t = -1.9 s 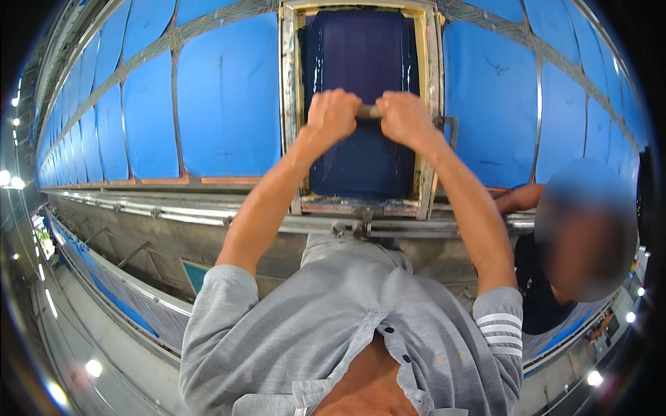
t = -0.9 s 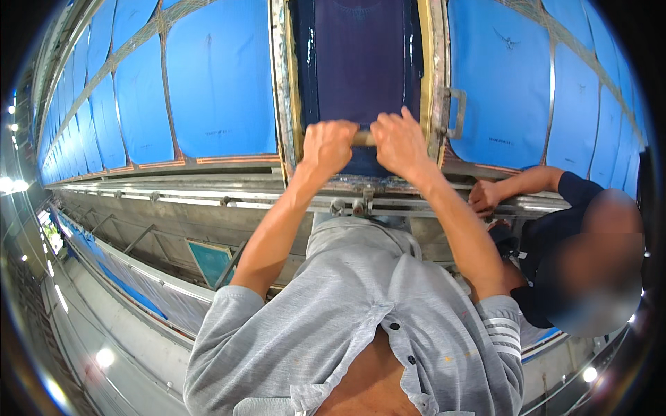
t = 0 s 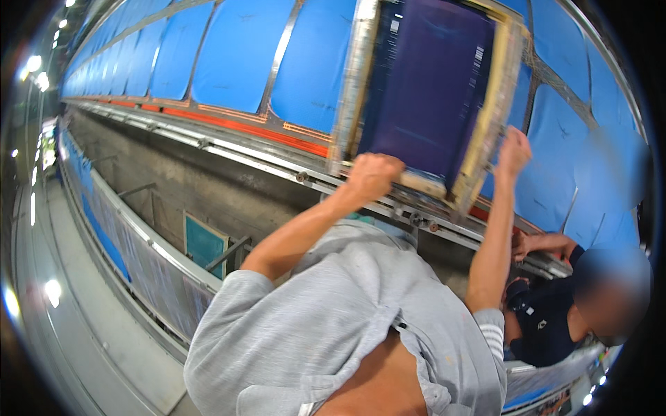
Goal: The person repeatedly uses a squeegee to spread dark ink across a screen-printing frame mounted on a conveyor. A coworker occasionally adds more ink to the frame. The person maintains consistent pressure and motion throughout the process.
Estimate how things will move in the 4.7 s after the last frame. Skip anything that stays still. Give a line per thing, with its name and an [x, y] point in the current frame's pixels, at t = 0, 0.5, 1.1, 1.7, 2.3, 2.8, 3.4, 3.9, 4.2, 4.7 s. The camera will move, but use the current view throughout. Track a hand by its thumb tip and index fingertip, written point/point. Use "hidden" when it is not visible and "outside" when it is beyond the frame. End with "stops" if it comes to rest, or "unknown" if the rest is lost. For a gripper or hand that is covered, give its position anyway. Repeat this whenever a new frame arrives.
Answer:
wooden-handled squeegee: [406, 180] [316, 145] [322, 137] outside [335, 138] [369, 25] [355, 68] [334, 147] [337, 150] [240, 115]
screen-printing frame with dark mesh: [429, 88] [348, 61] [353, 68] [351, 65] [351, 65] [351, 65] [351, 65] [351, 65] [354, 67] [259, 46]
left hand: [388, 175]/[395, 172] [295, 140]/[314, 133] [298, 134]/[316, 124] outside [318, 136]/[320, 135] [349, 22]/[355, 24] [335, 66]/[342, 66] [319, 147]/[324, 147] [320, 154]/[327, 149] [227, 117]/[236, 111]
right hand: [510, 127]/[508, 127] [428, 87]/[428, 91] [431, 97]/[430, 99] outside [352, 139]/[351, 140] [386, 29]/[383, 29] [372, 66]/[371, 70] [417, 94]/[442, 81] [446, 91]/[448, 102] [338, 51]/[343, 66]

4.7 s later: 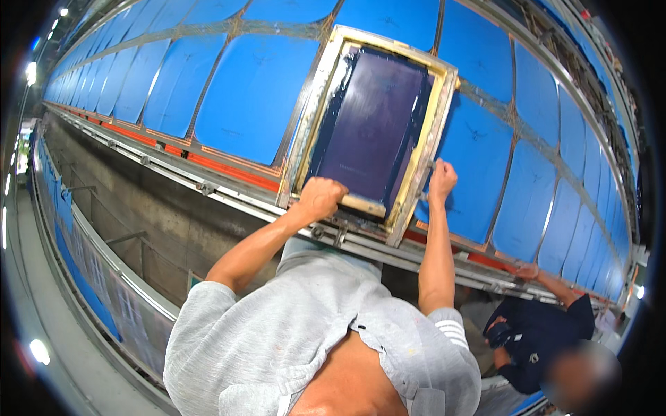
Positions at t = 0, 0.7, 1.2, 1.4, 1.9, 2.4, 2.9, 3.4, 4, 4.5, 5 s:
wooden-handled squeegee: [349, 201] [333, 208] [374, 94] [388, 56] [364, 122] [350, 160] [388, 57] [342, 180] [333, 197] [239, 162] [234, 175]
screen-printing frame with dark mesh: [369, 128] [359, 130] [361, 128] [361, 128] [361, 128] [361, 128] [361, 128] [361, 128] [361, 128] [268, 101] [266, 101]
left hand: [333, 199]/[342, 194] [322, 204]/[325, 201] [360, 87]/[367, 89] [375, 57]/[379, 57] [350, 118]/[352, 119] [333, 154]/[337, 155] [374, 52]/[378, 52] [327, 175]/[338, 173] [317, 193]/[331, 187] [225, 161]/[238, 153] [224, 171]/[231, 167]
right hand: [440, 159]/[439, 171] [429, 153]/[427, 162] [429, 111]/[441, 107] [400, 65]/[409, 55] [381, 125]/[379, 125] [364, 165]/[363, 165] [397, 66]/[397, 59] [359, 184]/[356, 181] [441, 149]/[435, 157] [339, 118]/[333, 126] [339, 116]/[339, 127]

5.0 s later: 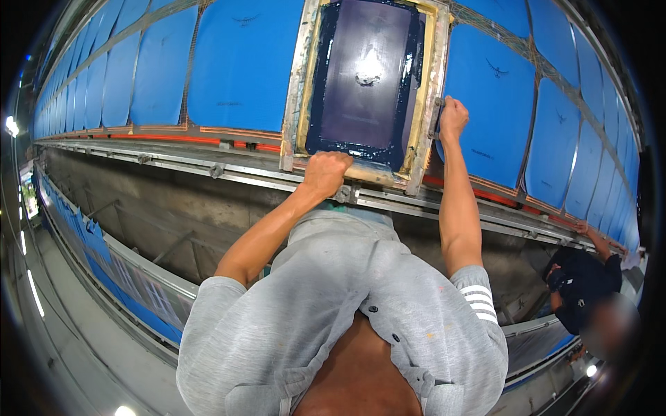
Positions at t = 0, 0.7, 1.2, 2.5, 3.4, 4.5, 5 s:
wooden-handled squeegee: [354, 172] [386, 3] [383, 57] [388, 34] [366, 155] [250, 147] [270, 21]
screen-printing frame with dark mesh: [368, 79] [375, 75] [375, 75] [375, 75] [376, 75] [221, 65] [175, 19]
left hand: [339, 169]/[347, 163] [370, 5]/[376, 1] [362, 52]/[372, 51] [369, 31]/[377, 30] [345, 154]/[359, 145] [238, 146]/[244, 141] [255, 23]/[264, 20]
right hand: [449, 96]/[447, 107] [399, 8]/outside [404, 60]/[400, 58] [410, 38]/[403, 36] [466, 97]/[462, 102] [349, 66]/[353, 76] [301, 4]/outside

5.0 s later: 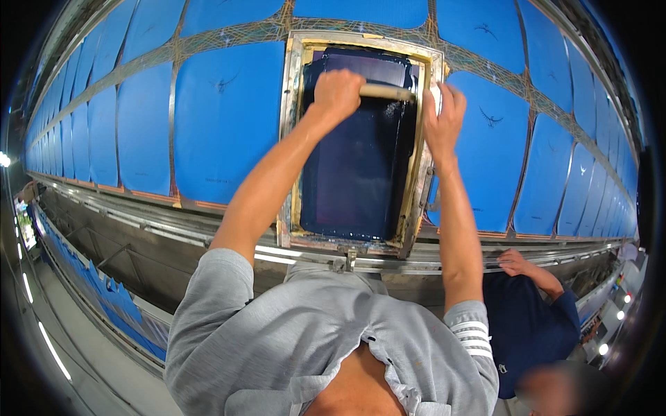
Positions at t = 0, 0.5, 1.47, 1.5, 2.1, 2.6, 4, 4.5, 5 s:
wooden-handled squeegee: [368, 92] [387, 102] [362, 66] [364, 57] [346, 150] [337, 214] [224, 207] [230, 70] [232, 57]
screen-printing frame with dark mesh: [358, 144] [358, 144] [358, 144] [358, 144] [358, 144] [358, 144] [210, 131] [218, 122] [218, 122]
left hand: [349, 91]/[359, 87] [372, 107]/[373, 102] [344, 71]/[348, 68] [346, 61]/[350, 58] [327, 149]/[336, 146] [321, 212]/[332, 202] [214, 206]/[220, 199] [214, 73]/[223, 68] [212, 62]/[222, 58]
right hand: [425, 92]/[438, 84] [398, 100]/[397, 96] [384, 74]/[381, 73] [386, 65]/[383, 63] [368, 153]/[364, 150] [423, 144]/[436, 139] [315, 118]/[318, 123] [252, 51]/[269, 38] [250, 57]/[250, 54]

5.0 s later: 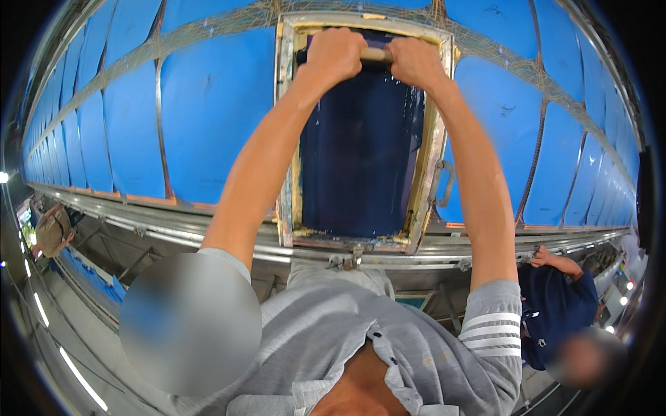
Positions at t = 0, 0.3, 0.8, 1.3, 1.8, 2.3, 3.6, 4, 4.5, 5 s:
wooden-handled squeegee: [373, 55] [359, 181] [366, 133] [377, 29] [356, 213] [352, 221] [214, 186] [227, 50] [223, 92] [224, 193]
screen-printing frame with dark mesh: [362, 133] [362, 133] [362, 133] [362, 133] [362, 133] [363, 138] [219, 128] stops
left hand: [350, 55]/[359, 52] [341, 179]/[351, 176] [344, 132]/[355, 130] [353, 31]/[363, 28] [337, 213]/[347, 206] [334, 224]/[346, 211] [205, 186]/[210, 178] [210, 55]/[218, 49] [207, 95]/[213, 92] [211, 194]/[215, 193]
right hand: [396, 61]/[391, 56] [382, 183]/[379, 181] [390, 138]/[387, 133] [402, 42]/[397, 38] [371, 217]/[371, 206] [462, 138]/[456, 150] [310, 127]/[318, 129] [229, 46]/[244, 29] [237, 92]/[239, 90] [237, 197]/[237, 193]

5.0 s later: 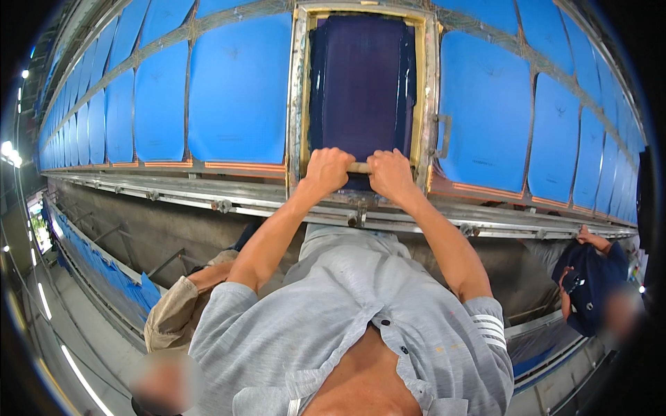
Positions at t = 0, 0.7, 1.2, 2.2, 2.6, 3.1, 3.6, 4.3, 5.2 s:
wooden-handled squeegee: [359, 167] [370, 20] [360, 177] [253, 165] [242, 168] [238, 124] [248, 5] [245, 151] [256, 5]
screen-printing frame with dark mesh: [362, 100] [362, 100] [362, 100] [267, 84] [258, 89] [266, 94] [242, 81] stops
left hand: [342, 168]/[346, 168] [352, 23]/[355, 21] [344, 177]/[353, 169] [237, 169]/[246, 160] [230, 172]/[235, 166] [225, 128]/[235, 115] [239, 13]/[247, 9] [231, 154]/[235, 150] [238, 12]/[246, 9]
right hand: [376, 171]/[374, 168] [389, 27]/[386, 26] [370, 182]/[374, 174] [354, 82]/[351, 94] [336, 84]/[336, 89] [331, 89]/[331, 95] [256, 0]/outside [258, 151]/[258, 147] [271, 6]/[272, 5]

